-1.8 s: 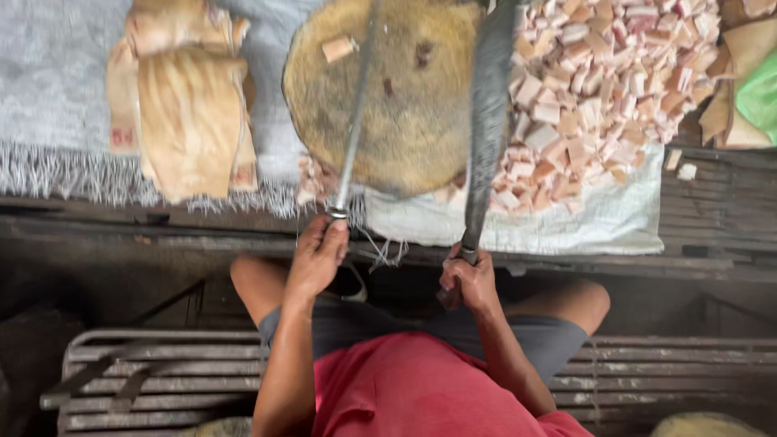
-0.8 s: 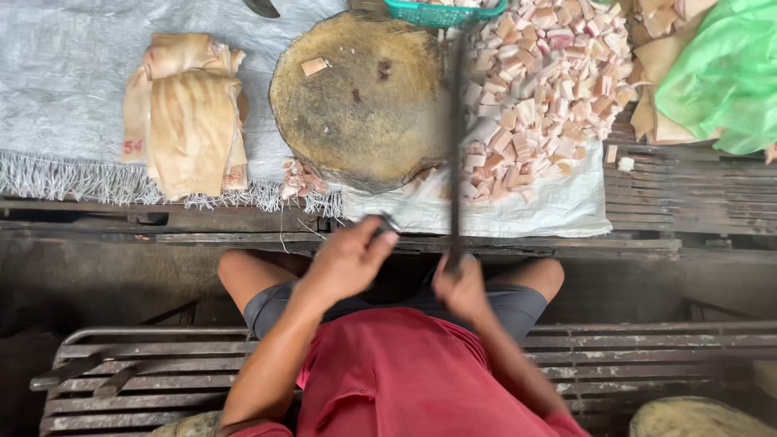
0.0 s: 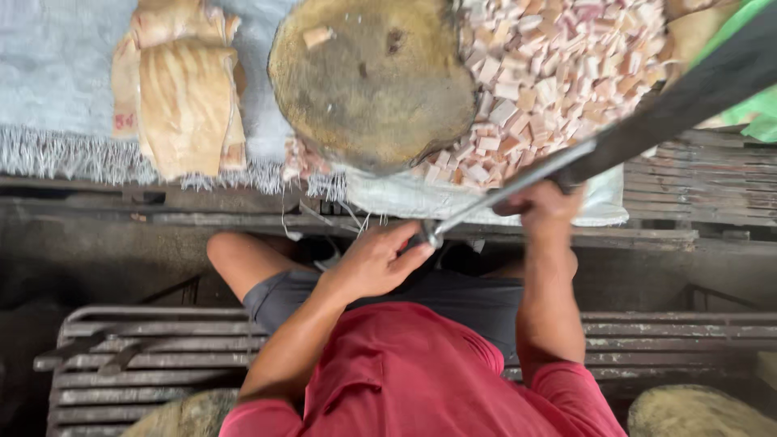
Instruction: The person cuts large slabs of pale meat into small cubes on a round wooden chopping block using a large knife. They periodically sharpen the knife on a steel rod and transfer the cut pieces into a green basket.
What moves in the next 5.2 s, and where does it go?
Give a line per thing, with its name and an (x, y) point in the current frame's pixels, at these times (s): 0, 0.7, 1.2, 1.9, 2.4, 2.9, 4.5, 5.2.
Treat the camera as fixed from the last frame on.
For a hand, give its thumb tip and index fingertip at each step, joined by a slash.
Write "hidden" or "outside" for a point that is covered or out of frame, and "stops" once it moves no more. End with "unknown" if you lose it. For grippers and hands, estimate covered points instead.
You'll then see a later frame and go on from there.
large knife: (656, 121) (401, 226) (600, 94) (431, 114) (447, 160) (471, 132) (436, 163) (339, 150)
steel sharpening rod: (498, 197) (389, 136) (444, 164) (427, 110) (376, 178) (433, 144) (455, 129) (441, 133)
left hand: (428, 250)/(424, 239) (353, 224)/(351, 225) (369, 251)/(371, 242) (373, 198)/(363, 193) (335, 258)/(334, 254) (390, 209)/(383, 200) (389, 222)/(383, 212) (384, 234)/(381, 229)
right hand: (512, 189)/(516, 185) (431, 267)/(437, 261) (520, 194)/(524, 187) (439, 230)/(439, 217) (494, 215)/(505, 203) (433, 263)/(436, 261) (445, 263)/(452, 260) (448, 219)/(455, 212)

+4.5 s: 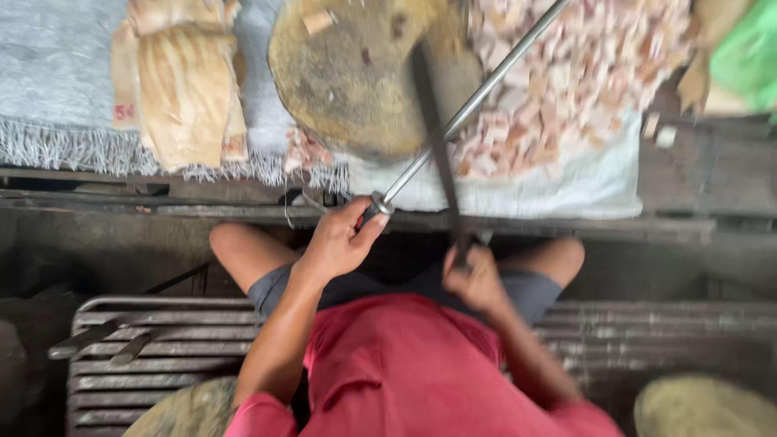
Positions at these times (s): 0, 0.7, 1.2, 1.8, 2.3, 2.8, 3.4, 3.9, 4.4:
large knife: (438, 152) (336, 138) (577, 108) (392, 206) (565, 124) (427, 151) (391, 185) (671, 126) (617, 104)
steel sharpening rod: (459, 118) (444, 121) (485, 156) (407, 121) (396, 187) (447, 108) (442, 141) (503, 185) (491, 166)
left hand: (388, 216)/(381, 206) (383, 228)/(380, 222) (410, 221)/(404, 209) (368, 211)/(363, 210) (359, 272)/(361, 272) (387, 209)/(377, 206) (394, 218)/(386, 218) (409, 249)/(409, 239) (398, 239)/(391, 233)
right hand: (446, 256)/(454, 253) (450, 211)/(457, 204) (470, 217)/(472, 213) (431, 274)/(435, 269) (531, 206)/(535, 200) (450, 258)/(453, 258) (431, 246)/(435, 241) (569, 190)/(573, 179) (492, 204)/(494, 200)

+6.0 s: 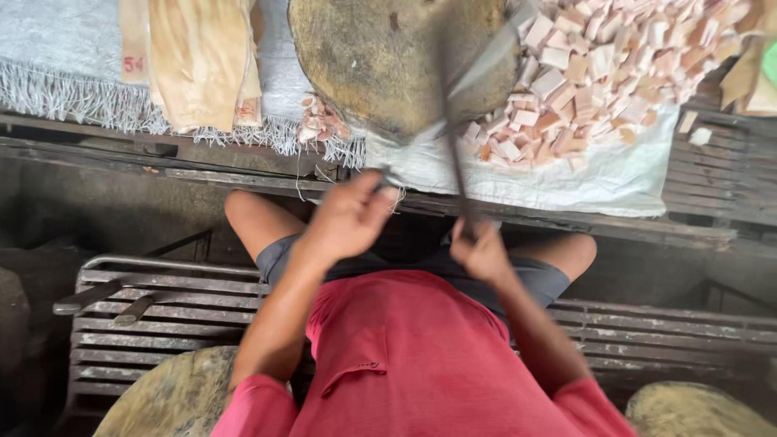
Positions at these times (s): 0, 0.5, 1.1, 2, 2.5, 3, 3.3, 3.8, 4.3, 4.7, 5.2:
large knife: (453, 140) (562, 172) (523, 96) (583, 98) (366, 145) (375, 92) (372, 91) (357, 100) (471, 106) (506, 127) (554, 111)
steel sharpening rod: (437, 115) (405, 152) (465, 102) (403, 118) (314, 82) (276, 55) (305, 75) stops
pale pork skin slab: (199, 58) (199, 58) (199, 58) (199, 58) (199, 58) (199, 58) (199, 58) (178, 47) (302, 21) (426, 90) (471, 73)
left hand: (392, 195)/(389, 185) (347, 236)/(350, 228) (391, 187)/(384, 182) (339, 225)/(339, 217) (315, 165)/(310, 167) (314, 134)/(294, 134) (261, 84)/(190, 49) (178, 72)/(164, 50) (245, 39)/(245, 19) (384, 86)/(367, 72) (481, 57)/(475, 43)
right hand: (457, 238)/(459, 236) (568, 192)/(574, 188) (480, 229)/(485, 226) (561, 193)/(565, 191) (425, 236)/(427, 235) (391, 169)/(380, 169) (386, 165)/(381, 157) (380, 163)/(376, 156) (465, 188)/(470, 170) (489, 202)/(506, 175) (525, 185)/(550, 154)

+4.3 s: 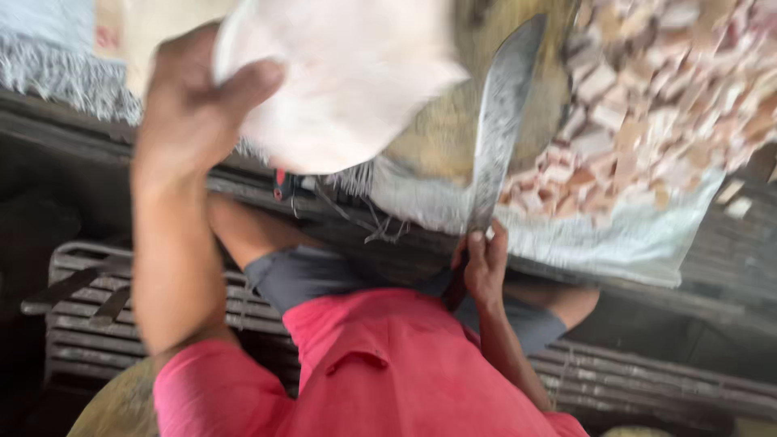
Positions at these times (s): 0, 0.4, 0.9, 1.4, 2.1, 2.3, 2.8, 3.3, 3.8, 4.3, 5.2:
large knife: (495, 152) (527, 179) (582, 175) (567, 167) (771, 301) (503, 147) (500, 144) (514, 133) (491, 146) (493, 147) (465, 136)
pale pork skin slab: (340, 79) (454, 136) (512, 144) (495, 112) (493, 111) (499, 104) (497, 115) (513, 98) (473, 113) (456, 127) (413, 159)
left hand: (269, 78)/(272, 55) (408, 120)/(392, 99) (523, 121)/(517, 100) (438, 121)/(428, 103) (437, 150)/(427, 117) (440, 148)/(428, 114) (459, 176)/(448, 160) (475, 98)/(472, 89) (416, 142)/(411, 137) (408, 178)/(406, 168) (393, 187)/(391, 173)
right hand: (476, 236)/(484, 217) (498, 252)/(519, 227) (539, 245)/(570, 216) (542, 266)/(575, 233) (651, 299)/(737, 323) (518, 250)/(533, 215) (505, 233)/(522, 203) (528, 223)/(541, 194) (517, 247)/(526, 214) (507, 248)/(523, 219) (493, 219)/(502, 187)

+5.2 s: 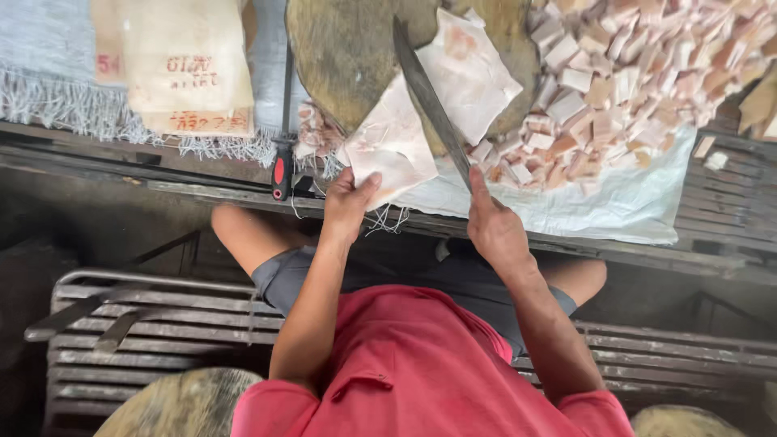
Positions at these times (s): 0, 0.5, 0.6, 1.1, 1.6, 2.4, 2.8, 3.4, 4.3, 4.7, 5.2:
large knife: (439, 115) (494, 81) (508, 87) (505, 134) (462, 105) (462, 106) (439, 66) (492, 83) (448, 103) (485, 89) (449, 108)
pale pork skin slab: (391, 143) (411, 125) (429, 116) (401, 80) (418, 102) (417, 105) (406, 94) (434, 108) (422, 108) (430, 102) (431, 100)
squarish cut half of pork skin: (471, 73) (529, 54) (537, 46) stops
left hand: (377, 176)/(374, 162) (399, 139)/(402, 121) (415, 129)/(416, 112) (390, 102)/(364, 81) (407, 124)/(392, 110) (405, 125)/(395, 93) (391, 114)/(387, 95) (412, 96)/(404, 79) (391, 109)/(384, 87) (409, 96)/(401, 80) (385, 109)/(379, 74)
right hand: (477, 194)/(481, 160) (515, 184)/(525, 144) (523, 174)/(534, 137) (508, 214)/(527, 176) (486, 209)/(496, 171) (493, 201)/(498, 158) (467, 175)/(471, 127) (506, 170)/(517, 133) (484, 212)/(492, 172) (495, 188)/(511, 149) (476, 206)/(481, 164)

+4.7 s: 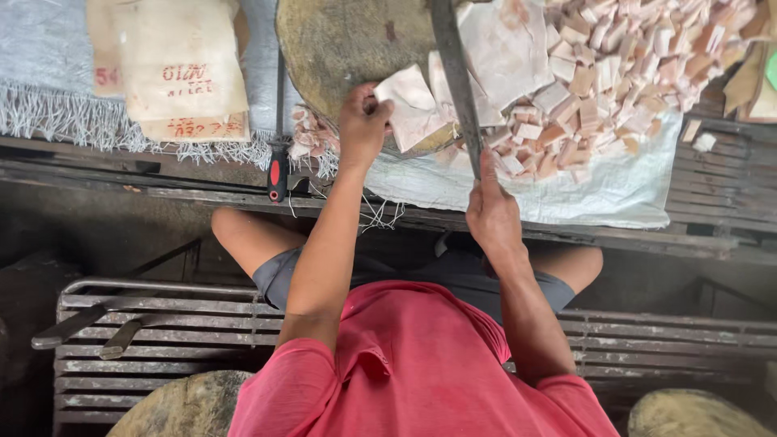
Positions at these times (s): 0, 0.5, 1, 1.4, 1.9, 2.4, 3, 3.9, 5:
large knife: (461, 91) (429, 111) (533, 117) (551, 136) (547, 140) (549, 137) (532, 123) (459, 97) (464, 121)
pale pork skin slab: (410, 107) (412, 105) (434, 121) (455, 118) (478, 112) outside stops
squarish cut half of pork skin: (505, 51) (505, 51) (505, 51) (505, 51) (505, 51) (505, 51) (462, 75) (431, 100) (439, 98)
left hand: (390, 103)/(382, 87) (367, 116)/(359, 83) (401, 118)/(461, 68) (416, 127)/(477, 86) (451, 107)/(463, 100) (482, 19)/outside (433, 94)/(424, 86) (411, 123)/(408, 128) (415, 126)/(410, 126)
right hand: (478, 186)/(490, 147) (461, 204)/(463, 164) (517, 201)/(544, 165) (526, 208)/(555, 180) (523, 207)/(551, 180) (524, 205)/(551, 179) (519, 208)/(543, 175) (487, 199)/(492, 158) (487, 212)/(496, 180)

